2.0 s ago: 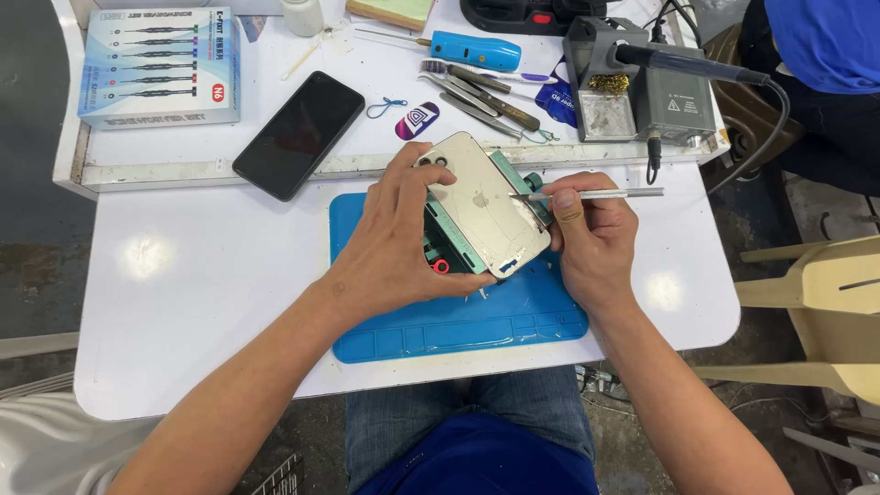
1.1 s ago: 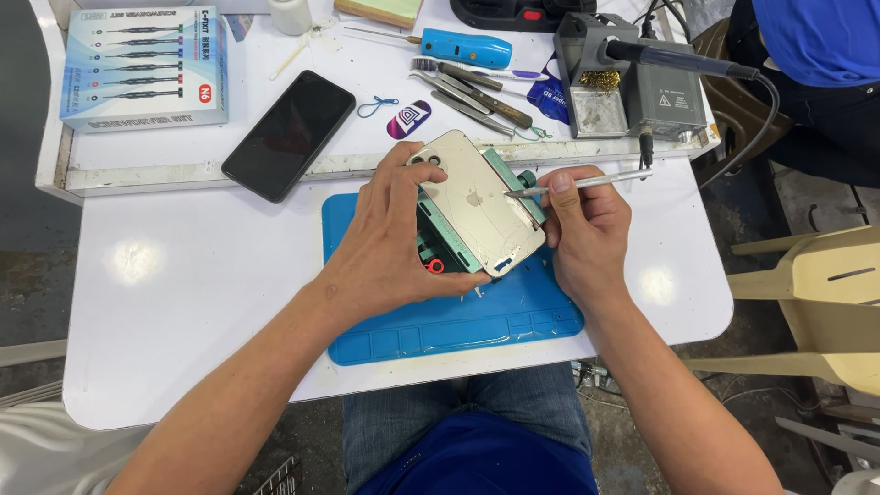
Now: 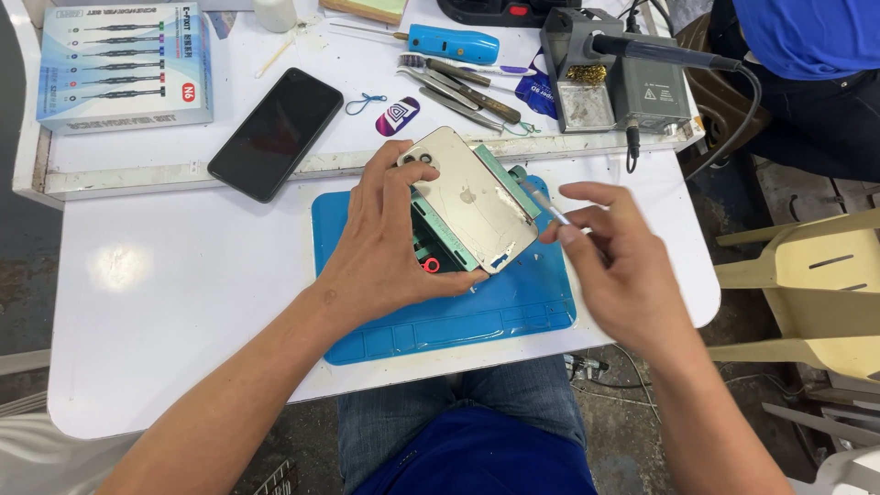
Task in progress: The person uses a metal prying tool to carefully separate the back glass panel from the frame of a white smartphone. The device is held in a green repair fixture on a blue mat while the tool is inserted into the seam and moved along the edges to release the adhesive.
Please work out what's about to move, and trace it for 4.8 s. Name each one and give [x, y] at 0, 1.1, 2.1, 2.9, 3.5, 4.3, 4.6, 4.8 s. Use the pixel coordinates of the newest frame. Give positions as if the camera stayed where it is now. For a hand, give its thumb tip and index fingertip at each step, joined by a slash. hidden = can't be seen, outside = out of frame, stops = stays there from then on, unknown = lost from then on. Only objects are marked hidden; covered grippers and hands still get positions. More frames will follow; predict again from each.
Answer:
white smartphone: [469, 199] [465, 201] [460, 203] [462, 201] [464, 201] [477, 216] stops
green repair fixture: [443, 238] [443, 242] [438, 240] [439, 240] [438, 237] [460, 260] [473, 268] [472, 263]
metal prying tool: [558, 216] [510, 207] [498, 199] [502, 197] [559, 196] [561, 174] [562, 187] [508, 229]
left hand: [481, 280]/[432, 176] [477, 280]/[446, 190] [471, 278]/[438, 190] [474, 280]/[440, 186] [475, 283]/[437, 178] [412, 192]/[407, 152] [454, 240]/[413, 143] [465, 280]/[424, 142]
right hand: [563, 232]/[562, 196] [536, 235]/[522, 208] [542, 244]/[514, 202] [530, 219]/[516, 197] [555, 207]/[555, 184] [576, 181]/[549, 211] [575, 193]/[565, 199] [527, 242]/[518, 229]

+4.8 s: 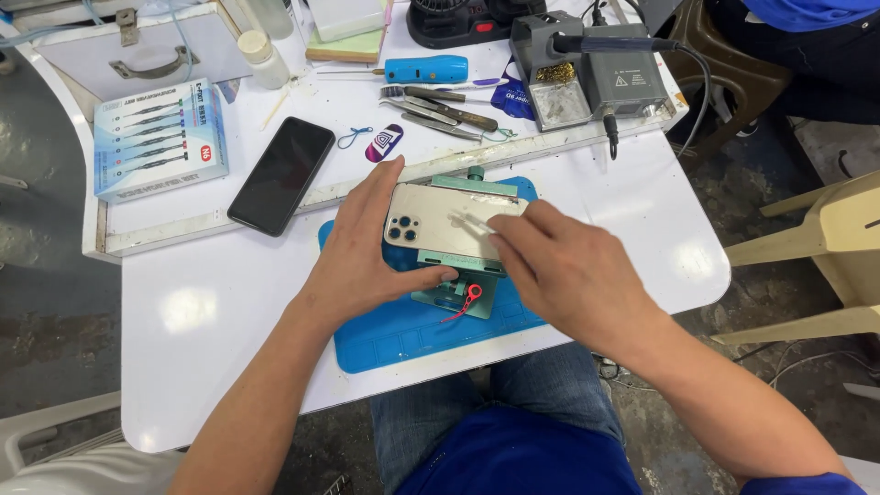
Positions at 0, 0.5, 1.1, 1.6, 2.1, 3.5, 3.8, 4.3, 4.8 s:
white smartphone: [455, 224] [456, 222] [460, 220] [447, 239] [447, 238] [472, 198] stops
green repair fixture: [459, 264] [461, 263] [466, 262] [466, 276] [468, 273] [444, 233] stops
metal prying tool: [484, 228] [501, 218] [566, 224] [555, 248] [534, 273] [452, 211] [453, 211] [457, 204] [447, 210]
left hand: [454, 280]/[401, 161] [451, 283]/[402, 160] [447, 284]/[413, 165] [410, 225]/[407, 177] [393, 204]/[410, 202] [436, 236]/[418, 193] stops
right hand: [502, 237]/[494, 227] [519, 229]/[511, 220] [560, 236]/[539, 245] [544, 261]/[525, 270] [517, 270]/[503, 282] [465, 226]/[462, 219] [468, 225]/[464, 222] [472, 212]/[464, 211] [465, 227]/[460, 224]

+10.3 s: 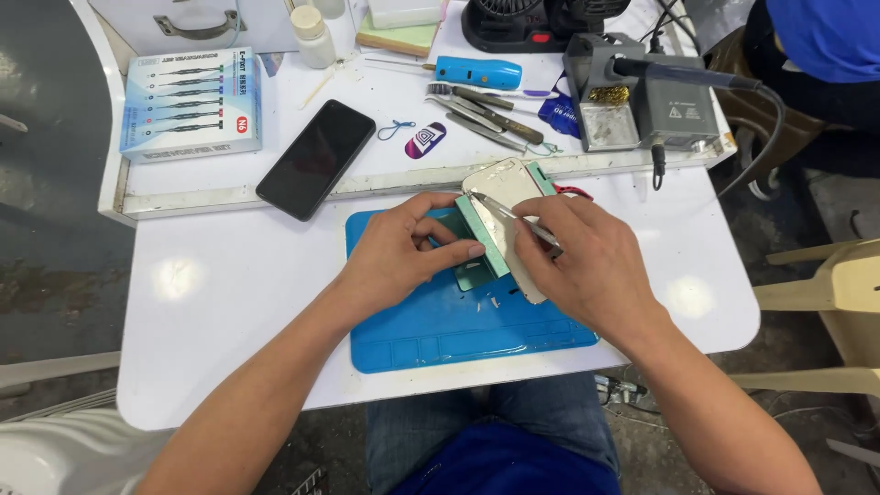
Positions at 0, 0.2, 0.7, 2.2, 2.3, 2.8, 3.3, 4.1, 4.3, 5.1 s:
metal prying tool: [525, 224] [526, 222] [523, 220] [504, 211] [502, 210] [512, 217] [510, 215] [495, 207] [494, 206] [505, 210]

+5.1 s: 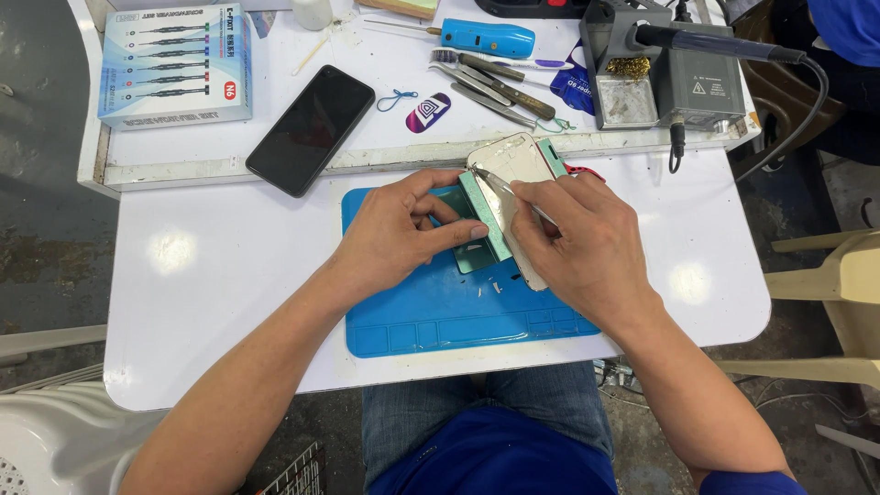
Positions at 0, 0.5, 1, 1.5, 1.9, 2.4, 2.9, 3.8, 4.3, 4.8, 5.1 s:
white smartphone: [517, 176] [518, 174] [517, 174] [518, 175] [517, 174] [513, 196] [515, 200] [528, 209] stops
metal prying tool: [513, 191] [516, 189] [517, 191] [522, 193] [522, 192] [521, 191] [522, 189] [555, 145] [544, 143] [530, 157] [532, 184]
right hand: [521, 202]/[514, 195] [526, 199]/[518, 191] [527, 199]/[517, 195] [526, 198]/[519, 192] [528, 197]/[518, 191] [527, 194]/[517, 188] [534, 194]/[523, 186] [577, 147]/[570, 144] [563, 139]/[556, 140] [549, 158]/[546, 158] [545, 182]/[538, 179]

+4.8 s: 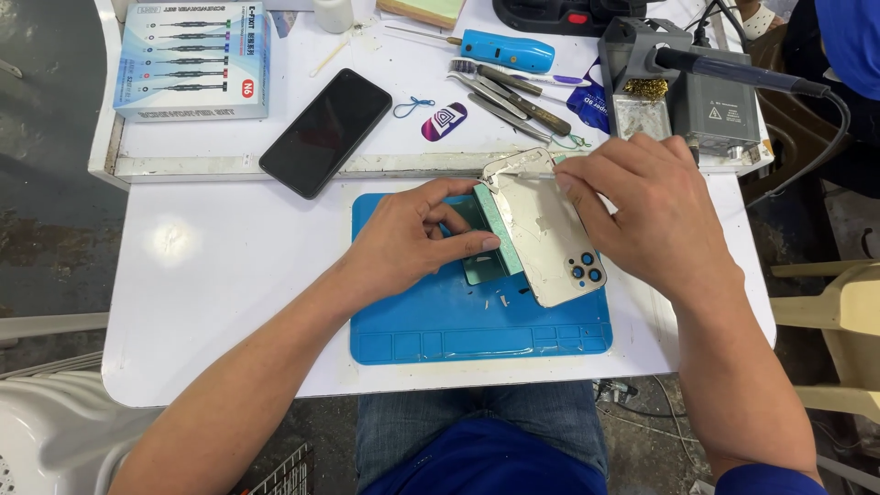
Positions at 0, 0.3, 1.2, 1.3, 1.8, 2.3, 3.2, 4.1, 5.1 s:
metal prying tool: [547, 173] [549, 201] [575, 177] [570, 187] [558, 184] [554, 183] [554, 184] [564, 183] [547, 175]
right hand: [567, 176]/[563, 176] [562, 199]/[554, 196] [575, 184]/[574, 175] [570, 190]/[566, 183] [556, 189]/[556, 184] [556, 190]/[554, 182] [556, 190]/[555, 184] [561, 191]/[561, 185] [560, 182]/[555, 176]

